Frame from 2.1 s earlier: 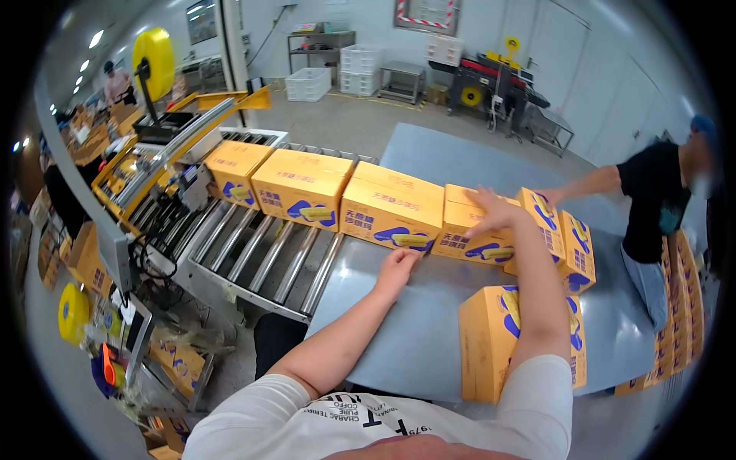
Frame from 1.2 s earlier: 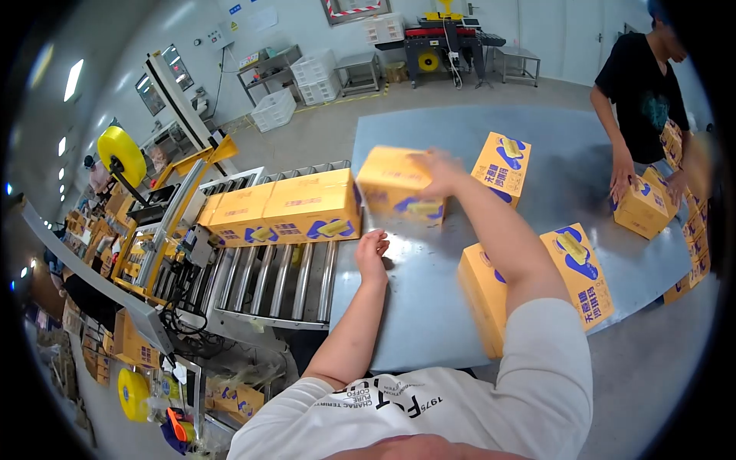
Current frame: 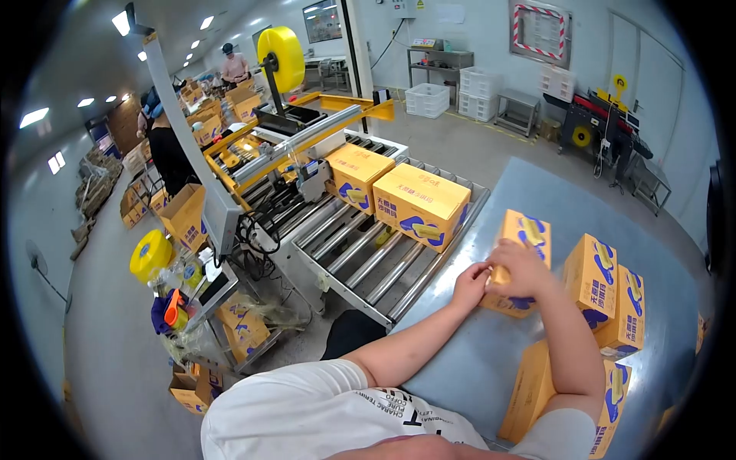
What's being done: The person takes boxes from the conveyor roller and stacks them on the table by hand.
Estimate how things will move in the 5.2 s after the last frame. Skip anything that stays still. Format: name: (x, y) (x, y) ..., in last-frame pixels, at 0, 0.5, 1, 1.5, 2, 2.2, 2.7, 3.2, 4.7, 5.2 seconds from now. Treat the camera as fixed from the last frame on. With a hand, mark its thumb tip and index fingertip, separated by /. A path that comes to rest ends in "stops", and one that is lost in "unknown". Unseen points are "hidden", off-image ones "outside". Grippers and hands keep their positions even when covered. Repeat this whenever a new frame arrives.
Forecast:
yellow snack carton: (517, 262) (624, 289) (635, 303) stops
yellow snack carton: (420, 205) (420, 205) (500, 244) (503, 264) (540, 288) (569, 299) (597, 295) (648, 353) stops
yellow snack carton: (359, 175) (359, 175) (359, 175) (359, 175) (359, 175) (359, 175) (359, 175) (359, 175) (359, 175) (589, 279)
left hand: (486, 270)/(492, 265) (501, 282)/(503, 284) (497, 277)/(500, 280) (468, 257)/(471, 251) (490, 274)/(498, 272) (492, 276)/(498, 276) (485, 271)/(492, 274) (482, 272)/(490, 275) (482, 276)/(489, 280) (482, 277)/(489, 281)
right hand: (490, 294)/(494, 264) (580, 289)/(592, 281) (548, 236)/(554, 230) (549, 232)/(546, 226) (518, 276)/(523, 260) (562, 265)/(568, 260) (558, 304)/(563, 293) (556, 298)/(565, 295) (561, 260)/(572, 237) (549, 286)/(559, 233)

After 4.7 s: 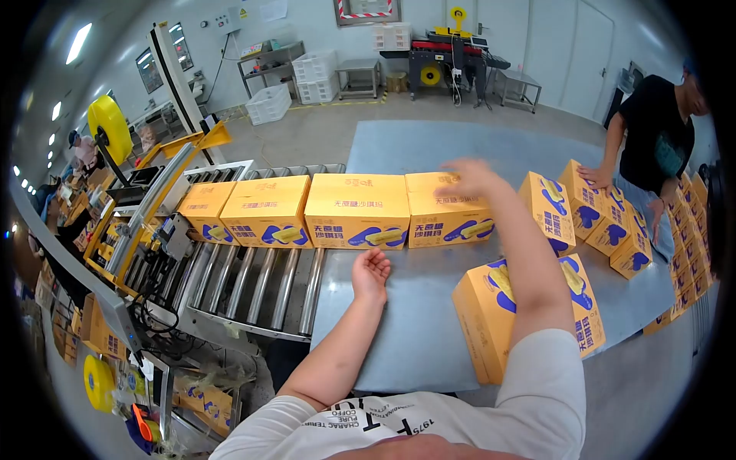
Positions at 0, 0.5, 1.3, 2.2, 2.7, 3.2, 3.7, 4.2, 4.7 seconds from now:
yellow snack carton: (451, 208) (465, 207) (559, 190) (545, 187) stops
yellow snack carton: (268, 212) (268, 212) (268, 212) (374, 215) (425, 216) (428, 208) (441, 208) (484, 212) (495, 225)
yellow snack carton: (208, 212) (208, 212) (208, 212) (208, 212) (208, 212) (208, 212) (208, 212) (208, 212) (440, 209)
right hand: (440, 197)/(442, 169) (441, 227)/(426, 173) (522, 183)/(538, 168) (399, 200)/(406, 174) (418, 232)/(405, 176) (415, 194)/(410, 159) (432, 196)/(431, 166) (480, 177)/(479, 161) (420, 223)/(405, 172)

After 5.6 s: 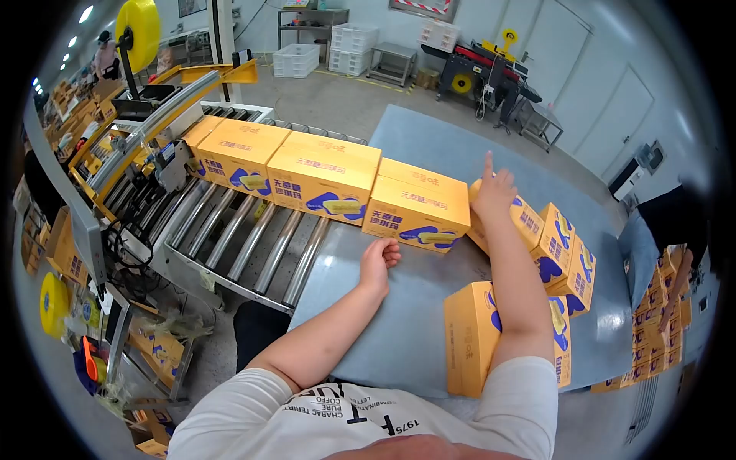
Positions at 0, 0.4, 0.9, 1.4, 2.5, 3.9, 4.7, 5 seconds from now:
yellow snack carton: (508, 221) (535, 221) (604, 221) stops
yellow snack carton: (419, 205) (419, 205) (464, 214) (462, 211) (587, 221) stops
yellow snack carton: (324, 175) (324, 175) (324, 175) (324, 175) (474, 222) (543, 259) (543, 259) (545, 247)
yellow snack carton: (244, 155) (244, 155) (244, 155) (244, 155) (244, 155) (483, 229) (560, 197) (557, 202)
left hand: (385, 240)/(394, 242) (383, 240)/(393, 241) (383, 239)/(393, 242) (388, 242)/(397, 246) (392, 244)/(401, 247) (410, 263)/(414, 264) (414, 264)/(417, 266) (415, 267)/(417, 269)
right hand: (473, 201)/(489, 158) (518, 201)/(524, 190) (462, 187)/(471, 180) (447, 198)/(456, 176) (499, 254)/(496, 193) (496, 229)/(505, 183) (540, 225)/(546, 192) (536, 237)/(560, 189)

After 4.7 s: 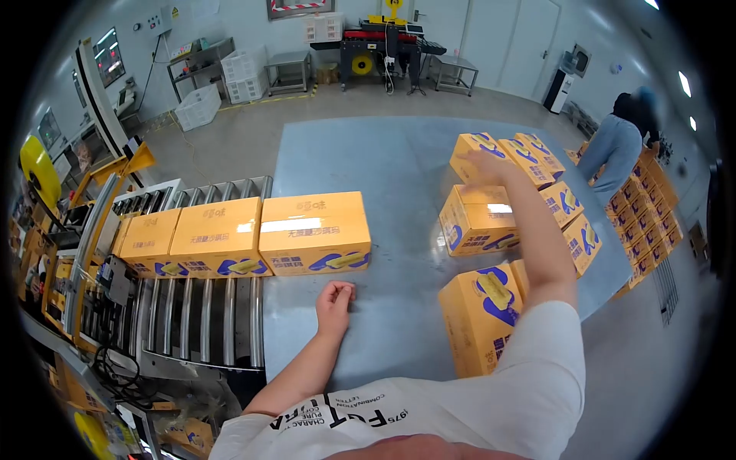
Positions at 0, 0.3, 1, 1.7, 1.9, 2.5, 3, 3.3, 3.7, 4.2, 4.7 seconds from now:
yellow snack carton: (483, 219) (485, 208) (523, 230) stops
yellow snack carton: (219, 238) (219, 238) (291, 235) (372, 193) stops
yellow snack carton: (149, 244) (149, 244) (149, 244) (164, 273) (142, 277) (188, 287) (255, 237) (344, 197) (363, 201) (390, 206) (354, 313)
yellow snack carton: hidden (125, 262) (125, 262) (125, 262) (125, 262) (125, 262) (125, 262) (125, 262) (125, 262) (125, 262) (292, 253)
left hand: (349, 287)/(352, 288) (351, 289)/(354, 290) (347, 284)/(347, 280) (357, 294)/(357, 296) (360, 293)/(359, 293) (369, 304)/(368, 302) (368, 299)/(368, 298) stops
right hand: (467, 194)/(464, 154) (466, 208)/(476, 148) (304, 207)/(312, 159) (272, 258)/(255, 194) (271, 241)/(253, 169) (293, 271)/(276, 226) (288, 237)/(287, 214) (347, 204)/(349, 179) unknown

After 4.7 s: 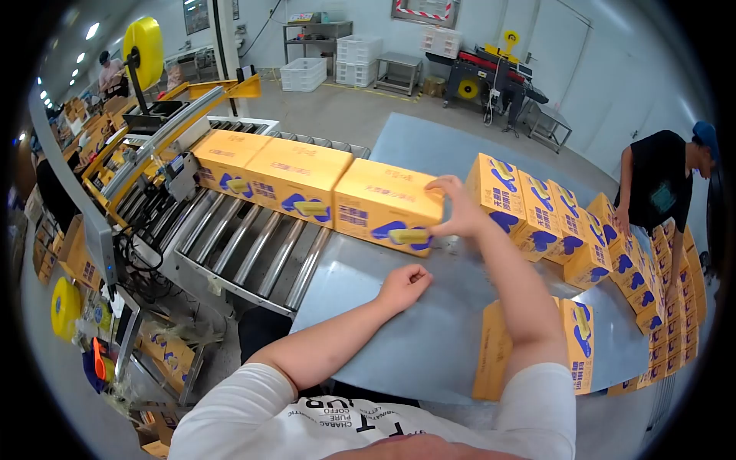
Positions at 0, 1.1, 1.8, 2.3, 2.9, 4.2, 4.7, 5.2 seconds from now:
yellow snack carton: (389, 205) (452, 169) (462, 215) (526, 200) (575, 223) (563, 242) stops
yellow snack carton: (297, 178) (297, 178) (297, 178) (297, 178) (297, 178) (297, 178) (479, 202) (495, 218)
right hand: (434, 228)/(432, 186) (469, 204)/(482, 143) (464, 216)/(467, 169) (484, 231)/(478, 191) (539, 231)/(553, 210) (495, 175)/(510, 157) (461, 225)/(439, 181) (476, 204)/(495, 189)

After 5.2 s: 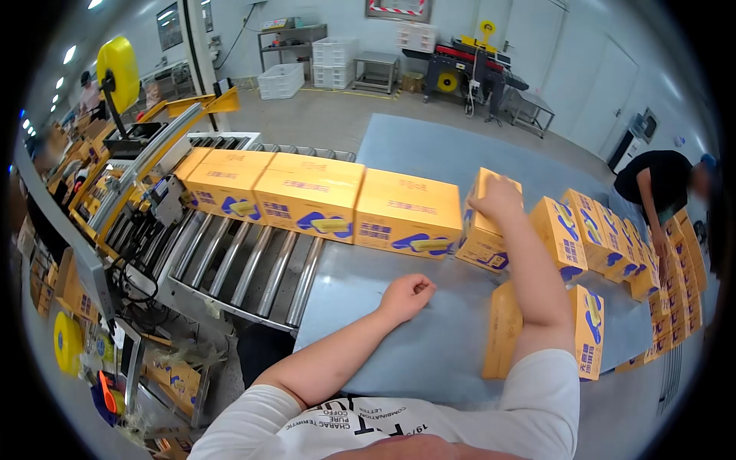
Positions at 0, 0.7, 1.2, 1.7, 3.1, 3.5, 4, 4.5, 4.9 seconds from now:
yellow snack carton: (491, 219) (525, 225) (536, 227) (586, 239) (586, 239) (586, 239) (586, 239) hidden hidden
yellow snack carton: (408, 214) (408, 214) (408, 214) (511, 227) (566, 240) stops
yellow snack carton: (311, 195) (311, 195) (311, 195) (311, 195) (483, 221) (509, 225) (541, 233) (566, 237) (566, 237)
yellow snack carton: (230, 184) (230, 184) (230, 184) (230, 184) (230, 184) (230, 184) (230, 184) (456, 225) (474, 224)
right hand: (468, 202)/(487, 185) (515, 223)/(537, 196) (535, 224)/(558, 204) (495, 247)/(489, 193) (477, 229)/(489, 189) (499, 212)/(527, 198) (541, 222)/(563, 209) (476, 232)/(476, 193) (474, 226)/(488, 188)

